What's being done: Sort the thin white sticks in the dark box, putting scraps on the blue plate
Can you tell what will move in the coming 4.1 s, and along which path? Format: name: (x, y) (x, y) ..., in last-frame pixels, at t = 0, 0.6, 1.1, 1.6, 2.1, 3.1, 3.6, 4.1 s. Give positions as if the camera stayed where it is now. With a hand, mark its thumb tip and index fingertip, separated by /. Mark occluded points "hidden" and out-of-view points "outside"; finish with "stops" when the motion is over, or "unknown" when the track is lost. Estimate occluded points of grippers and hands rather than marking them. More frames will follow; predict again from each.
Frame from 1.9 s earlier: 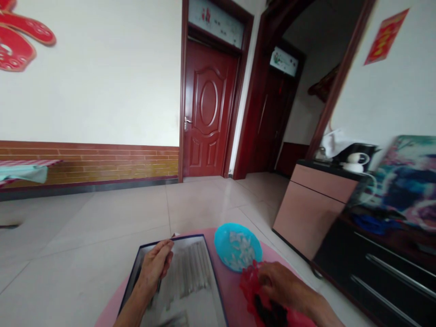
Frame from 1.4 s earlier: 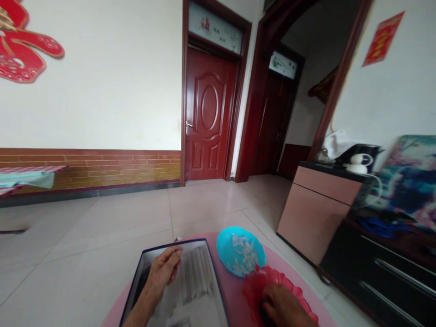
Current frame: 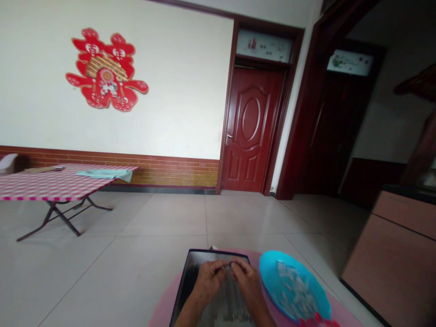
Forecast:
translucent pen barrel: (219, 266) (218, 267) (211, 272) (210, 273) (210, 272) (210, 273) (213, 267) (206, 262)
left hand: (227, 272)/(236, 270) (222, 271)/(228, 274) (223, 271)/(229, 269) (223, 273)/(228, 271) (223, 273)/(228, 271) (224, 274)/(229, 272) (224, 268)/(228, 263) (212, 255)/(210, 252)
right hand: (233, 263)/(229, 262) (230, 267)/(226, 263) (233, 261)/(230, 273) (232, 262)/(229, 275) (232, 263)/(228, 275) (232, 266)/(227, 275) (234, 261)/(228, 273) (215, 276)/(214, 291)

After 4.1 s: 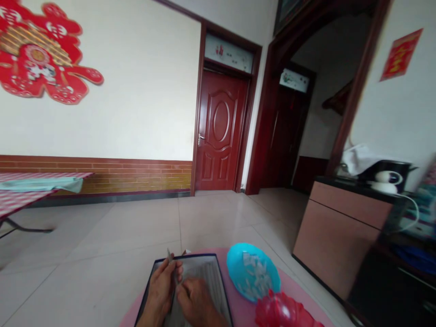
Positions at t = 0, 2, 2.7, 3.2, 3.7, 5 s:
translucent pen barrel: (173, 270) (185, 266) (187, 273) (186, 275) (188, 279) (194, 312)
left hand: (179, 261)/(178, 258) (192, 265)/(195, 259) (193, 274)/(199, 266) (192, 273)/(196, 282) (194, 267)/(195, 284) (187, 314)/(195, 321)
right hand: (183, 282)/(182, 298) (205, 250)/(200, 249) (198, 258)/(198, 255) (196, 257)/(194, 258) (195, 259)/(192, 259) (209, 249)/(205, 249)

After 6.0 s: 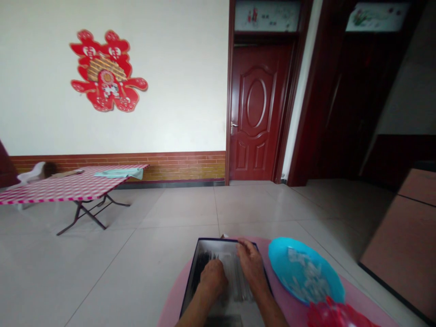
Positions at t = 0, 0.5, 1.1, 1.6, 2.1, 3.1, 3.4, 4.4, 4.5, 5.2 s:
translucent pen barrel: hidden (218, 266) (229, 247) (218, 263) (212, 245) (213, 241) (213, 240) (217, 242) (219, 244) (223, 252)
left hand: (222, 279)/(222, 273) (222, 270)/(224, 277) (221, 247)/(224, 253) (212, 245)/(216, 237) (210, 245)/(213, 237) (212, 242)/(215, 237) (213, 241)/(215, 237) (220, 240)/(224, 239) (223, 242)/(228, 240) (228, 253)/(233, 248)
right hand: (240, 244)/(236, 239) (238, 245)/(235, 242) (233, 250)/(229, 248) (223, 268)/(218, 270) (216, 292)/(206, 287) (205, 287)/(189, 290) (206, 287)/(189, 290) (249, 225)/(252, 223) unknown

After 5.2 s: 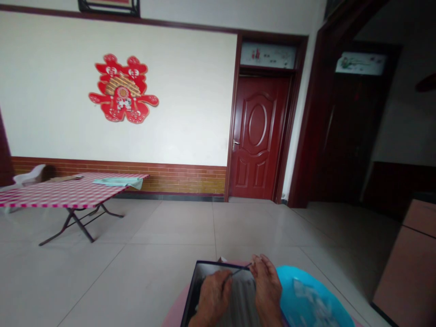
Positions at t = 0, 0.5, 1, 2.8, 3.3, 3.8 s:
translucent pen barrel: (223, 280) (222, 273) (215, 287) (213, 275) (212, 279) (215, 292)
thin dark pen refill: (240, 270) (227, 265) hidden hidden hidden hidden
left hand: (228, 281)/(234, 275) (223, 270)/(227, 257) (212, 263)/(216, 254) (215, 260)/(213, 251) (215, 261)/(212, 252) (220, 265)/(217, 258)
right hand: (258, 257)/(260, 255) (233, 262)/(230, 262) (223, 302)/(213, 302) (207, 306)/(195, 295) (204, 315)/(195, 295) outside

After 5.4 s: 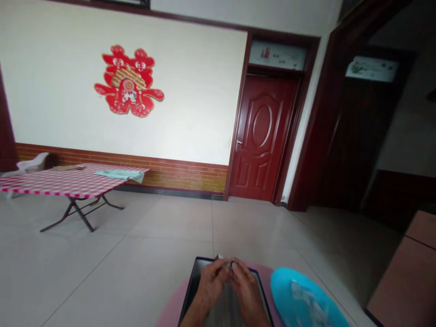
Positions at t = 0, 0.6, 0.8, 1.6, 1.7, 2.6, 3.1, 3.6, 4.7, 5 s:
translucent pen barrel: (221, 270) (220, 277) (219, 276) (213, 278) stops
left hand: (231, 269)/(235, 265) (231, 275)/(237, 268) (227, 276)/(235, 270) (228, 275)/(235, 273) (229, 278)/(238, 276) (225, 278)/(231, 278) (225, 280)/(231, 280) (225, 280)/(230, 279) (226, 282)/(232, 282) (224, 277)/(230, 274)
right hand: (234, 268)/(229, 262) (235, 269)/(230, 264) (232, 269)/(229, 264) (234, 269)/(230, 274) (236, 269)/(232, 278) stops

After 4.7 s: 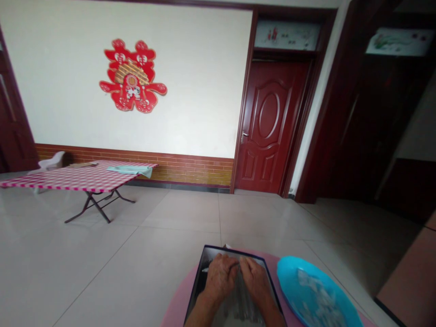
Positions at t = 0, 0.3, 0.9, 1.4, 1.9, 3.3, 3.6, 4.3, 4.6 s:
translucent pen barrel: (221, 267) (222, 266) (225, 260) (233, 263) (241, 272) (237, 265) (237, 266) (234, 267) (234, 268)
translucent pen cap: hidden hidden hidden hidden hidden (249, 254) (247, 256) (242, 259) (241, 260)
left hand: (234, 266)/(240, 266) (232, 262)/(238, 259) (230, 250)/(226, 242) (227, 256)/(224, 238) (237, 272)/(247, 262) (237, 265)/(244, 256) (238, 265)/(243, 257) (237, 264)/(241, 276) (238, 264)/(237, 280)
right hand: (242, 257)/(238, 266) (243, 253)/(239, 268) (243, 256)/(238, 265) (241, 273)/(238, 275) (267, 269)/(260, 267) (250, 254)/(249, 248) (250, 255)/(249, 251) (245, 257)/(241, 251) (245, 258)/(241, 251)

